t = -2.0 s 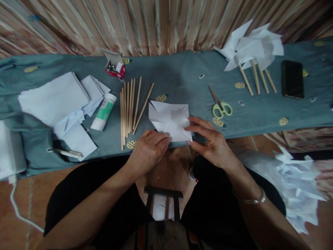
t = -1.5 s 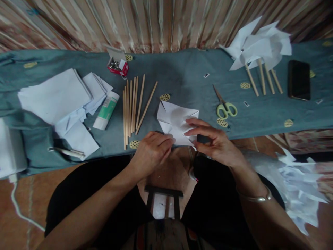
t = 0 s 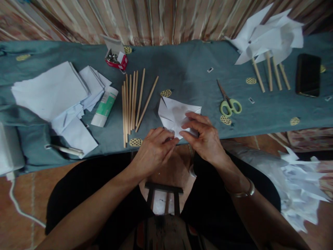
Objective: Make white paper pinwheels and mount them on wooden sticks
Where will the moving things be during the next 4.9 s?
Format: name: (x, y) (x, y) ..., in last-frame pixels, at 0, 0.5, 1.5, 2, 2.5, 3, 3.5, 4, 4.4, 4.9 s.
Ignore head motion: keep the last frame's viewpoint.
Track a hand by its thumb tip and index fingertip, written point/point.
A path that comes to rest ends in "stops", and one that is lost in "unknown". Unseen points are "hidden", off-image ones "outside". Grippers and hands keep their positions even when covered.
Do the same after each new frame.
left hand: (176, 145)/(178, 141) (176, 145)/(178, 142) (178, 140)/(181, 135) stops
right hand: (181, 132)/(180, 130) (180, 133)/(174, 127) (183, 128)/(172, 131) (204, 116)/(203, 105) (199, 113)/(201, 111) (194, 118)/(191, 117) (182, 125)/(178, 123) (182, 127)/(176, 125) stops

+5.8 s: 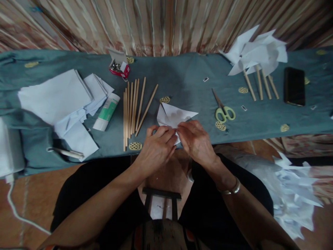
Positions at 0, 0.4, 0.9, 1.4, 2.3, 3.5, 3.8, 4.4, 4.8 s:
right hand: (179, 132)/(174, 131) (179, 132)/(174, 130) (180, 136)/(172, 130) (184, 135)/(172, 130) (185, 119)/(176, 115) (175, 124)/(171, 127) (176, 125)/(172, 129) (176, 126)/(172, 130) (186, 112)/(183, 110)

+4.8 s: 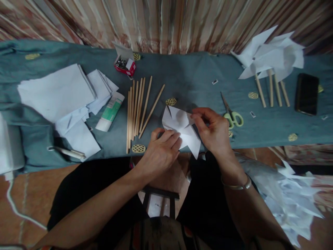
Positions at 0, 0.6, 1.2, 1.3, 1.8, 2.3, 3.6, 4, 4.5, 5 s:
right hand: (194, 117)/(190, 114) (180, 114)/(175, 115) (182, 126)/(182, 120) (183, 127)/(183, 120) (184, 129)/(183, 118) (184, 130)/(182, 119) (185, 128)/(182, 119) (190, 119)/(196, 106) (195, 120)/(210, 107) (189, 125)/(204, 111)

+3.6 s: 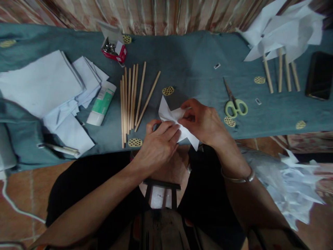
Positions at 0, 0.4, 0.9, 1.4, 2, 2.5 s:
left hand: (178, 142)/(182, 134) (178, 141)/(181, 135) (179, 141)/(181, 134) (179, 138)/(181, 133) (174, 133)/(180, 131) (174, 135)/(182, 133)
right hand: (183, 119)/(180, 109) (188, 108)/(195, 94) (194, 109)/(211, 94) (187, 115)/(204, 99) (181, 121)/(197, 101) (183, 124)/(192, 105)

